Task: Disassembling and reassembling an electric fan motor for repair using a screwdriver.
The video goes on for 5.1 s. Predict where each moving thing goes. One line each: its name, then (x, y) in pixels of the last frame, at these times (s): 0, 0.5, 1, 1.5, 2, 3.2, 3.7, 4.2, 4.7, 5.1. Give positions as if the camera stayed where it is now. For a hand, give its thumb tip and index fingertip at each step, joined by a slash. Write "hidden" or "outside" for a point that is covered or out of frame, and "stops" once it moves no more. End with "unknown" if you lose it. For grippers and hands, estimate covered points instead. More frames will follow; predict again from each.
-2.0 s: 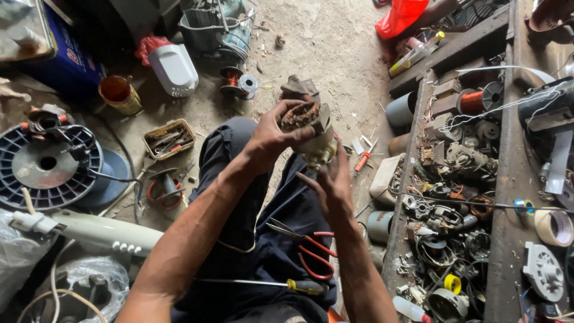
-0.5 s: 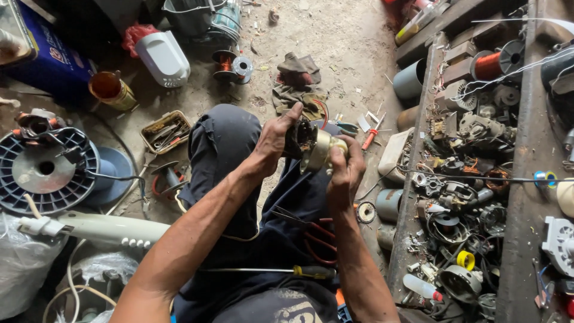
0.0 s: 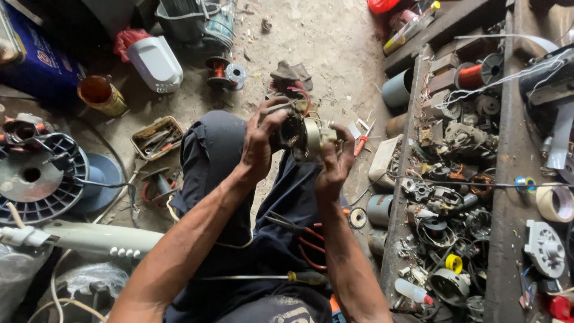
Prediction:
motor stator with copper windings and wires: (290, 129) (284, 135) (284, 141) (276, 182) (284, 212) (295, 232) (299, 232) (291, 235) stops
rear motor housing with gearbox: (317, 137) (313, 144) (349, 109) (326, 123) (334, 124) stops
left hand: (289, 110)/(290, 97) (275, 110)/(291, 113) (263, 117)/(292, 124) (258, 171)/(291, 173) (258, 204)/(294, 206) (291, 234)/(296, 227) (286, 227)/(303, 213) (271, 209)/(311, 222) stops
right hand: (332, 148)/(337, 123) (327, 136)/(329, 131) (362, 96)/(363, 95) (315, 112)/(329, 102) (330, 109)/(338, 104) stops

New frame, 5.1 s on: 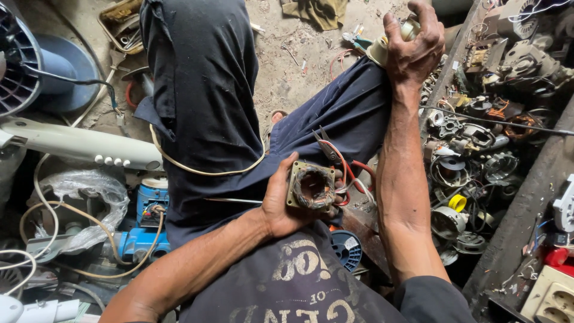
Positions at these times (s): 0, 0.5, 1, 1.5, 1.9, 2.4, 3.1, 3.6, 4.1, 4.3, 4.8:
motor stator with copper windings and wires: (312, 187) (312, 192) (298, 192) (295, 195) (294, 194) (293, 193) (298, 184) (302, 185) (312, 177) (312, 175) (311, 172)
left hand: (294, 152)/(338, 172) (295, 155)/(333, 168) (296, 156)/(326, 183) (298, 157)/(318, 192) (297, 155)/(315, 189) (297, 155)/(315, 187) (302, 163)/(324, 168) (298, 157)/(329, 161) (295, 156)/(330, 157) (294, 156)/(330, 155) (291, 157)/(326, 153)

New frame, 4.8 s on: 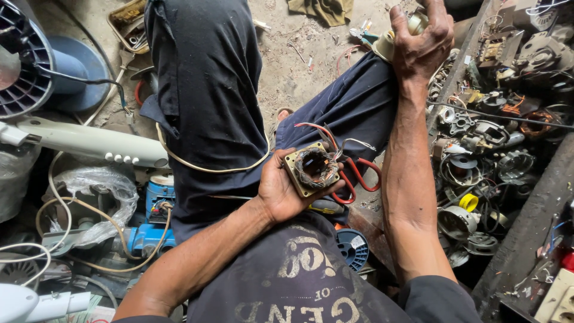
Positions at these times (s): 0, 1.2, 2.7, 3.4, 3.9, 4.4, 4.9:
motor stator with copper windings and wires: (313, 168) (308, 171) (443, 150) hidden hidden hidden hidden
rear motor housing with gearbox: (400, 35) (433, 48) (483, 70) stops
left hand: (293, 152)/(329, 148) (288, 153)/(322, 148) (413, 160)/(411, 109) (285, 122)/(285, 60) (301, 113)/(302, 80) (313, 127)/(319, 98) (304, 114)/(308, 96)
right hand: (396, 9)/outside (472, 23)/(461, 17) (417, 172)/(459, 117) (560, 115)/outside (384, 148)/(389, 134) (377, 147)/(382, 135) (318, 182)/(319, 170)

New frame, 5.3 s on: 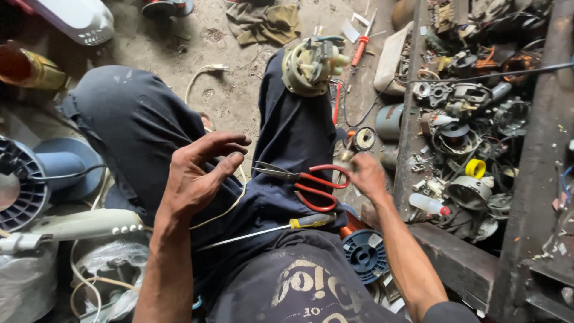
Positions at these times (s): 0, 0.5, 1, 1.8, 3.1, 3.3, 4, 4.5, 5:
rear motor housing with gearbox: (312, 66) (312, 66) (312, 66) (317, 76) (298, 115) (299, 117) (287, 118) (280, 98) (276, 104)
front motor housing with rotor and shaft: (346, 158) (315, 124) (239, 160) (219, 110) (232, 116) (230, 115) (235, 112) (224, 104) (238, 96)
left hand: (244, 154)/(248, 134) (333, 186)/(283, 109) (229, 159)/(249, 120) (187, 103)/(232, 82) (240, 120)/(240, 91) (240, 118)/(240, 90) (233, 99)/(245, 90) (214, 100)/(202, 74) (235, 56)/(233, 81)
right hand: (346, 174)/(352, 164) (316, 156)/(329, 144) (264, 177)/(260, 150) (315, 101)/(315, 38) (301, 127)/(312, 84) (296, 130)/(313, 88) (284, 149)/(287, 76) (274, 117)/(274, 64) (275, 102)/(270, 64)

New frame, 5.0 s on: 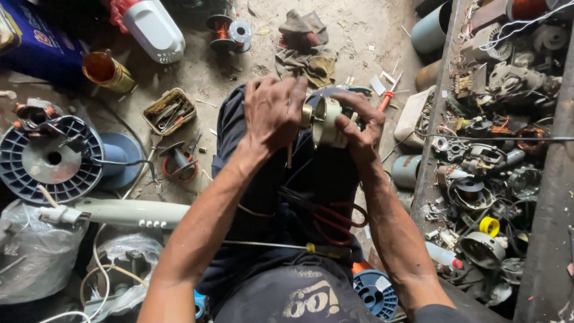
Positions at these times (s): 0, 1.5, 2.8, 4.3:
left hand: (307, 82)/(294, 103) (310, 153)/(316, 90) (301, 162)/(299, 150) (279, 135)/(286, 132)
right hand: (332, 121)/(329, 93) (314, 150)/(321, 94) (441, 202)/(440, 201) (333, 123)/(327, 118)

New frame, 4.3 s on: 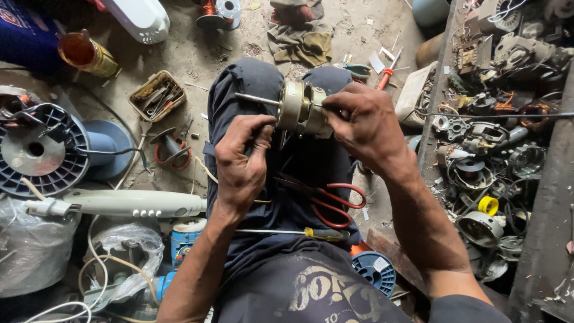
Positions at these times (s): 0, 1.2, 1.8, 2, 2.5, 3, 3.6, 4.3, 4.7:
thin metal screw: (317, 106) (313, 102) (311, 101) (311, 105) (312, 107) (311, 109) (311, 108) (305, 107) (305, 107)
left hand: (268, 124)/(276, 121) (251, 116)/(260, 108) (250, 117)/(259, 110) (251, 117)/(260, 110) (252, 117)/(260, 110) (255, 118)/(264, 111) (268, 123)/(282, 113) (251, 121)/(261, 110) (244, 114)/(247, 98)
right hand: (327, 109)/(320, 104) (323, 103)/(319, 102) (320, 100)/(325, 101) (323, 103)/(328, 106) (325, 106)/(333, 112) (322, 106)/(330, 113) (324, 108)/(326, 114) (329, 123)/(325, 125) (279, 248)/(279, 238)

